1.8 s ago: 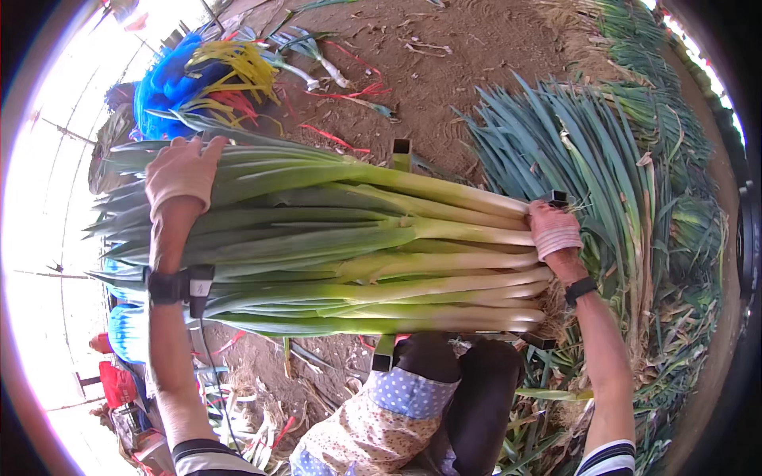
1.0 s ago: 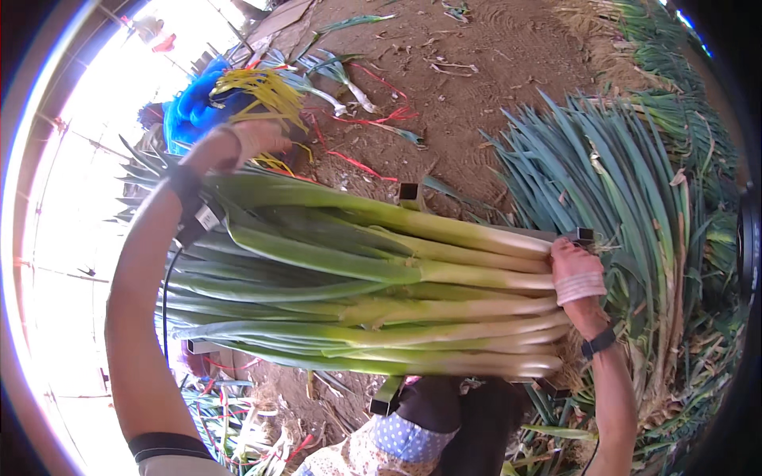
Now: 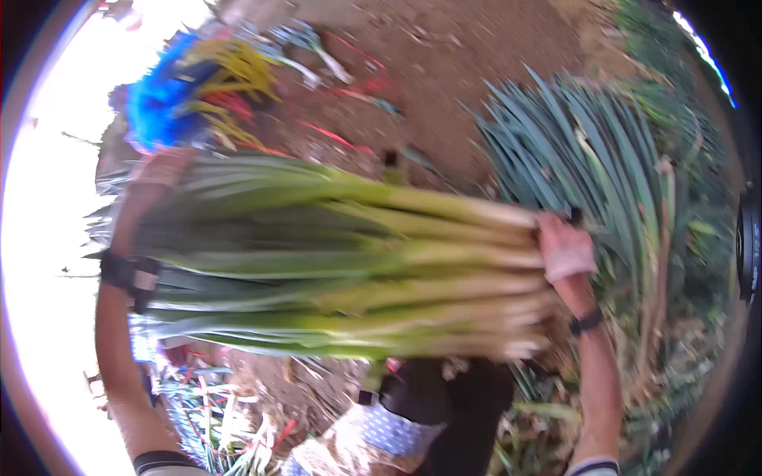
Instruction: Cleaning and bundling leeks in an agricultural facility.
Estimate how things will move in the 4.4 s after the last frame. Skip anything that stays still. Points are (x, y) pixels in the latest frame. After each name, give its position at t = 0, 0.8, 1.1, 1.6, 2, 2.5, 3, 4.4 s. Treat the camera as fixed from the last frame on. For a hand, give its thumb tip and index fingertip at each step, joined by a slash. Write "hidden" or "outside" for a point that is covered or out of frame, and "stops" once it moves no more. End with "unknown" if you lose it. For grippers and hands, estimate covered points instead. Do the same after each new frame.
peeled leek with green leaves: (351, 188) (380, 179) (381, 182) (386, 180) (393, 181) (393, 181) (393, 181) hidden
left hand: (176, 165)/(189, 154) (288, 250)/(304, 198) (319, 268)/(317, 201) (329, 211)/(338, 179) (342, 238)/(341, 187) (339, 271)/(329, 203) (334, 264)/(312, 200) (620, 418)/(624, 409)
right hand: (550, 230)/(550, 222) (522, 250)/(531, 230) (529, 244)/(545, 231) (511, 254)/(526, 234) (470, 272)/(488, 267) (481, 244)/(517, 222) (478, 242)/(495, 226) (635, 349)/(642, 347)

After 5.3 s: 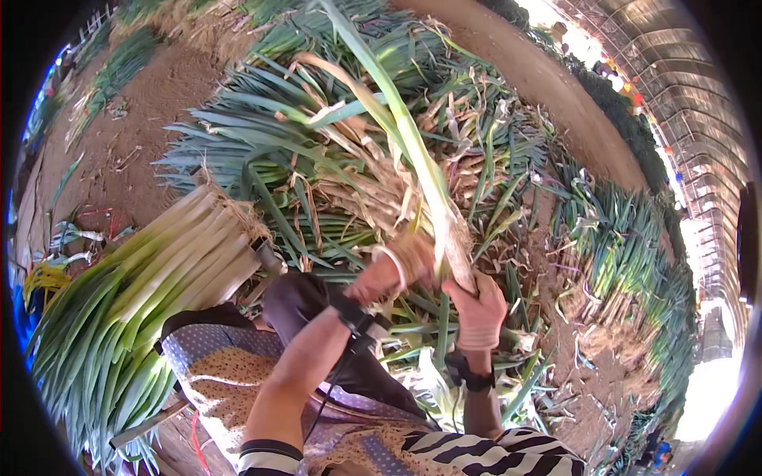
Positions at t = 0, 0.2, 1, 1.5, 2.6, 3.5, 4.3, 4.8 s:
long leek with fanned green leaves: (407, 129) (419, 111) (385, 185) (382, 171) (356, 208) (347, 212) (349, 240) (359, 238)
left hand: (433, 255)/(431, 241) (423, 261)/(412, 252) (403, 196)/(392, 187) (324, 165)/(340, 182) (346, 166)/(352, 166) (295, 156)/(343, 168) (304, 183)/(356, 213) (289, 169)/(349, 189)
right hand: (446, 287)/(463, 282) (459, 273)/(462, 268) (438, 309)/(421, 318) (464, 304)/(446, 306) (425, 371)/(420, 373) (413, 359)/(415, 346) (358, 250)/(361, 246) (380, 256)/(374, 255)

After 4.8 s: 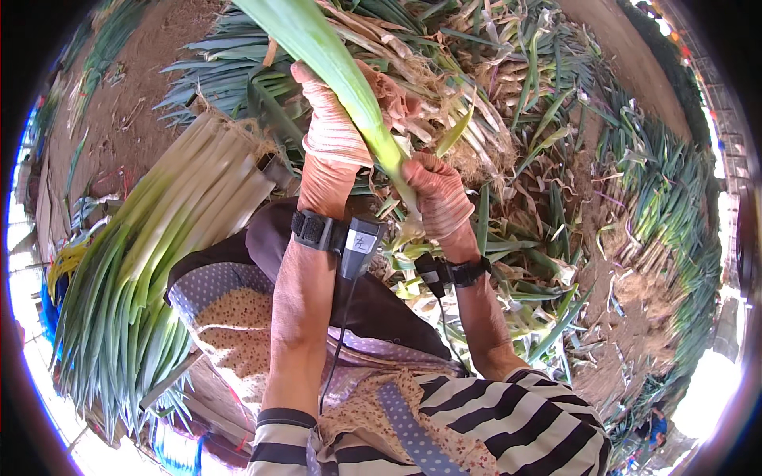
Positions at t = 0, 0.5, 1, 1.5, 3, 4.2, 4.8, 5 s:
long leek with fanned green leaves: (379, 143) (366, 120) (375, 106) (368, 110) (340, 100) (314, 109) (294, 117) (289, 119)
left hand: (276, 68)/(358, 80) (294, 47)/(356, 55) (361, 57)/(369, 69) (371, 67)/(371, 72) (336, 54)/(345, 55) (294, 71)/(301, 78) (254, 79)/(271, 88) (250, 81)/(267, 80)
right hand: (408, 165)/(401, 164) (421, 217)/(409, 212) (439, 144)/(441, 134) (418, 141)/(430, 111) (428, 217)/(456, 188) (430, 190)/(448, 170) (498, 252)/(499, 252) (486, 254)/(511, 235)

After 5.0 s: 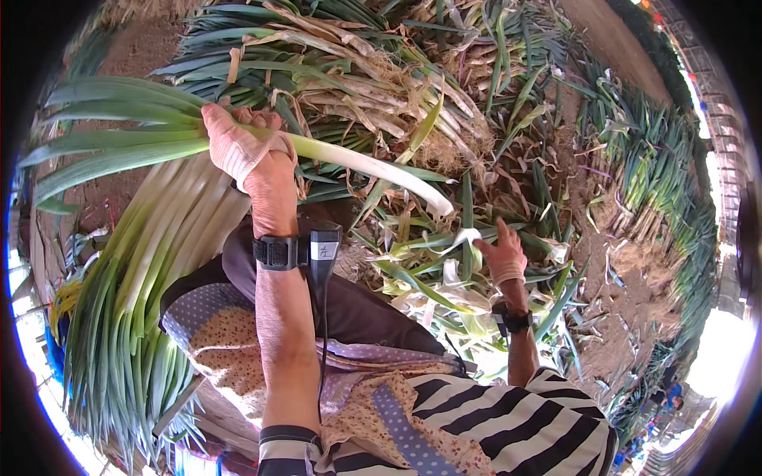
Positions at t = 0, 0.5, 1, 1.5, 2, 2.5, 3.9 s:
long leek with fanned green leaves: (252, 137) (267, 139) (277, 140) (266, 141) (267, 138) (248, 144) (205, 157)
left hand: (209, 107)/(227, 102) (214, 107)/(253, 103) (181, 125)/(278, 84) (164, 133)/(255, 101) (177, 116)/(259, 102) (180, 123)/(234, 100) (188, 125)/(194, 140)
right hand: (473, 243)/(497, 221) (383, 158)/(387, 155) (404, 165)/(395, 175) (393, 194)/(391, 198) (431, 237)/(438, 244) (467, 233)/(475, 218) (386, 202)/(387, 175)

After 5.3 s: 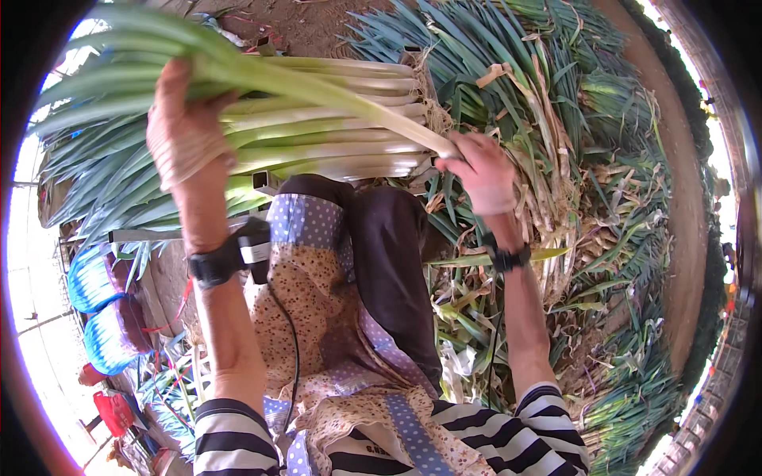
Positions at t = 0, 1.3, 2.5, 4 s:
long leek with fanned green leaves: (244, 71) (289, 190) (317, 168) hidden
left hand: (176, 75)/(186, 60) (152, 194)/(127, 202) (101, 212)/(103, 218) (265, 142)/(255, 109)
right hand: (438, 165)/(452, 140) (413, 172)/(417, 157) (423, 167)/(422, 147) (392, 136)/(404, 117)

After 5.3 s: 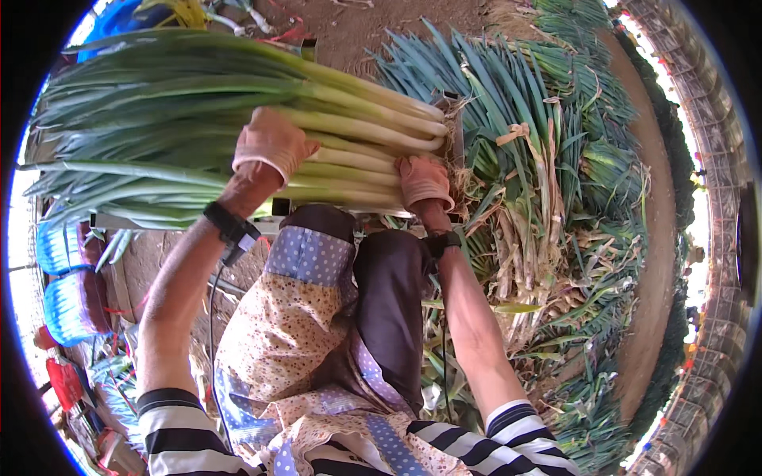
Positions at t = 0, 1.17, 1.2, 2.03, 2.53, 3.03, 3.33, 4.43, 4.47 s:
thick leek with brownish skin: hidden hidden hidden hidden hidden (543, 173) (540, 170) (571, 321) (572, 322)
left hand: (312, 142)/(286, 141) (301, 135)/(287, 119) (297, 127)/(284, 109) (287, 103)/(260, 93) (270, 96)/(261, 82) (547, 317)/(557, 305) (548, 277)/(541, 286) (569, 284)/(559, 292) (571, 287)/(563, 293)
right hand: (398, 164)/(408, 167) (381, 150)/(396, 157) (380, 150)/(395, 158) (375, 152)/(400, 135) (403, 162)/(422, 150) (548, 224)/(552, 231) (542, 221)/(538, 234) (456, 405)/(462, 402) (454, 406)/(460, 404)

